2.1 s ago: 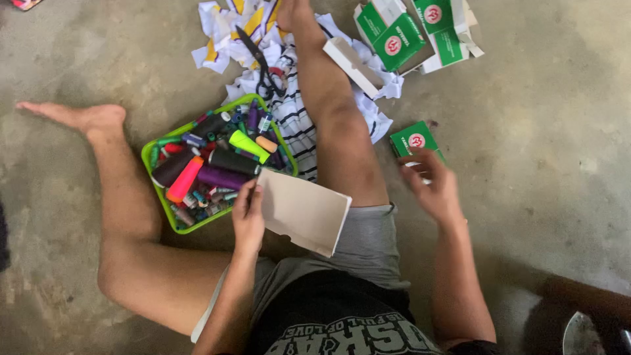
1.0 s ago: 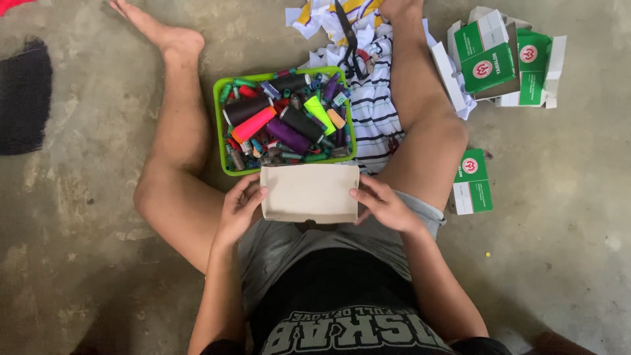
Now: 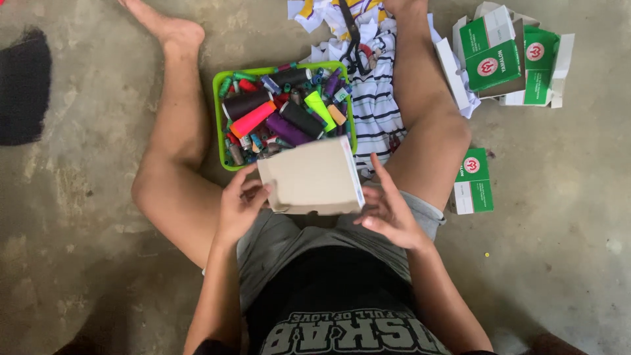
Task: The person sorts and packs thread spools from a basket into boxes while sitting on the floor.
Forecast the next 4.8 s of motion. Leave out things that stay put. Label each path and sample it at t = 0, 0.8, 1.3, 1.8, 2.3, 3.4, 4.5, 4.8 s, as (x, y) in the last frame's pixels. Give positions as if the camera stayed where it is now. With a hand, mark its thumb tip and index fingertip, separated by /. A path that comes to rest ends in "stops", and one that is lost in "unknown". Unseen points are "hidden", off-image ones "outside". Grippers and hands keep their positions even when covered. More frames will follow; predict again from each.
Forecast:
green Yamalon box lid: (311, 177) (330, 161) (354, 188) (342, 185) (334, 187) (497, 151) (469, 152) (469, 152)
left hand: (268, 190)/(259, 166) (281, 181)/(267, 148) (314, 210)/(309, 192) (315, 181)/(323, 151) (296, 187)/(302, 177) (325, 194)/(329, 176) (374, 166)/(384, 157) (361, 170)/(370, 162)
right hand: (361, 224)/(375, 157) (378, 171)/(377, 162) (390, 168)/(413, 138) (344, 176)/(373, 135) (358, 181)/(359, 173) (518, 176)/(538, 163) (464, 105)/(475, 86) (443, 104)/(448, 98)

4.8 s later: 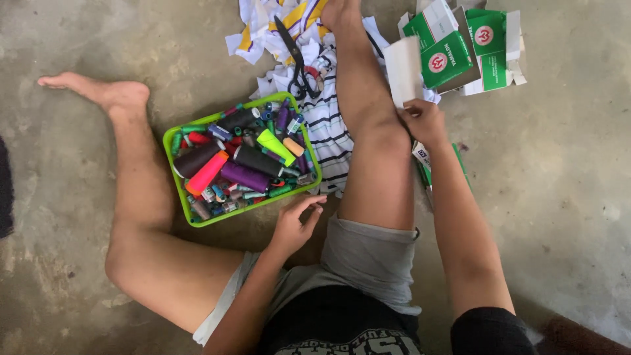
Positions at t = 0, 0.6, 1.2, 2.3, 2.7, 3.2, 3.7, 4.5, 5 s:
white cardboard box tray: (404, 72) (328, 144) (283, 232) (278, 217) (275, 218) (275, 213) (280, 211) (280, 219) (280, 219)
left hand: (319, 208)/(327, 198) (250, 215)/(269, 211) (251, 233)/(248, 223) (251, 221)/(245, 223) (244, 214)/(240, 217) (247, 215)/(234, 207) (251, 216)/(245, 210) (245, 218)/(247, 214) (246, 218)/(247, 215)
right hand: (400, 110)/(404, 102) (363, 195)/(359, 193) (308, 248)/(309, 249) (309, 208)/(311, 182) (304, 204)/(309, 181) (302, 202)/(309, 182) (313, 200)/(311, 186) (293, 206)/(288, 204) (285, 160)/(288, 143)

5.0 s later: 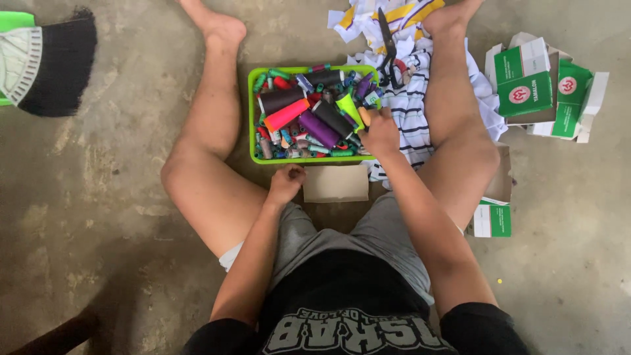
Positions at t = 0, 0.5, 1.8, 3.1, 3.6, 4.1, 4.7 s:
left hand: (305, 173)/(304, 172) (305, 172)/(303, 171) (303, 173)/(302, 172) (303, 175)/(304, 172) (305, 176)/(307, 177) (308, 177)/(305, 172) (322, 191)/(324, 198)
right hand: (360, 132)/(369, 117) (373, 117)/(374, 108) (342, 97)/(344, 98) (354, 101)/(359, 106) (351, 64)/(346, 67) (330, 98)/(325, 88) (339, 78)/(339, 56)

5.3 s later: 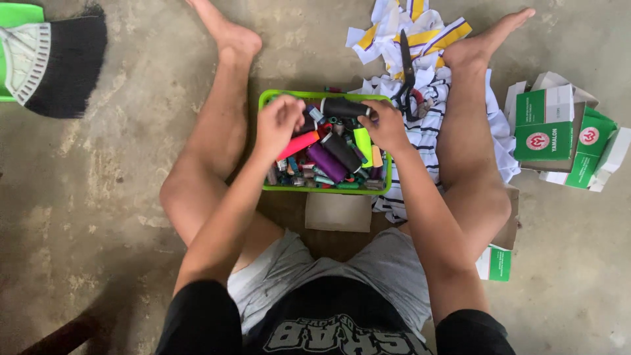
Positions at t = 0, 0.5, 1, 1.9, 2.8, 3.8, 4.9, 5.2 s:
small maroon spool with teal ends: (332, 89) (328, 79) (316, 73) (348, 108) (355, 207) (356, 211) (356, 218) (353, 219)
left hand: (303, 108)/(305, 108) outside (318, 82)/(315, 75) (351, 111)/(347, 114) (354, 240)/(346, 227) (357, 254)/(356, 237) (347, 244)/(351, 230) (341, 244)/(343, 226)
right hand: (360, 116)/(362, 102) (374, 118)/(375, 107) (406, 147)/(404, 143) (399, 147)/(397, 144) (367, 217)/(364, 209) (373, 244)/(371, 240) (369, 251)/(369, 240) (368, 243)/(366, 235)

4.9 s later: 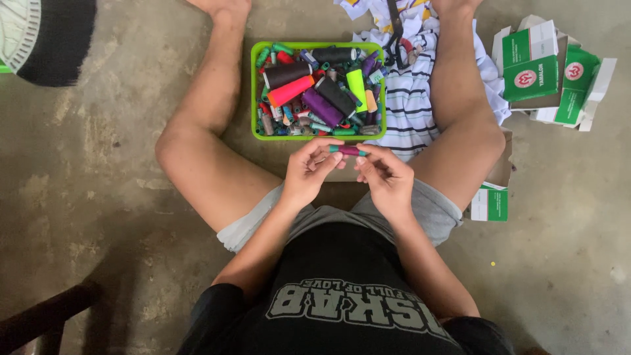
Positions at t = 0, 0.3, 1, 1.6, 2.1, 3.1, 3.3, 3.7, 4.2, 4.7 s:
small maroon spool with teal ends: (348, 150) (345, 154) (355, 96) hidden hidden hidden hidden hidden hidden hidden
large purple thread cone: (322, 107) (322, 107) (322, 107) (322, 107) (319, 105) (357, 110) (362, 111) (333, 118) (313, 108) (313, 108)
left hand: (339, 157)/(342, 142) (334, 161)/(335, 141) (306, 150)/(309, 142) (301, 147)/(303, 141) (300, 133)/(299, 133) (353, 140)/(352, 124) (336, 148)/(340, 142) (301, 148)/(303, 144) (306, 143)/(305, 145) (285, 120)/(287, 118)
right hand: (361, 159)/(360, 146) (360, 156)/(357, 148) (366, 105)/(366, 102) (351, 125)/(350, 114) (326, 131)/(332, 107) (376, 127)/(359, 125) (373, 129)/(367, 128) (341, 134)/(344, 126) (331, 138)/(335, 122) (336, 142)/(335, 134)

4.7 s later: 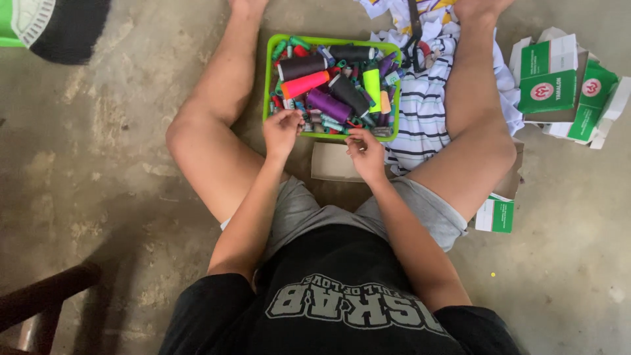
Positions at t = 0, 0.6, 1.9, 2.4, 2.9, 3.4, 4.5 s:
small peach thread spool: (385, 103) (385, 103) (390, 99) (369, 88) (368, 85) (373, 89) (373, 89)
neon yellow thread cone: (372, 90) (372, 90) (372, 90) (372, 90) (372, 90) (372, 90) (400, 90)
left hand: (300, 114)/(302, 112) (286, 113)/(288, 116) (282, 111)/(287, 117) (283, 110)/(288, 117) (284, 111)/(289, 118) (300, 119)/(305, 123) (407, 108)/(400, 63)
right hand: (350, 140)/(349, 133) (415, 117)/(412, 112) (392, 104)/(396, 104) (373, 116)/(378, 100) (370, 113)/(372, 96) (398, 133)/(398, 126) (397, 129)/(395, 129)

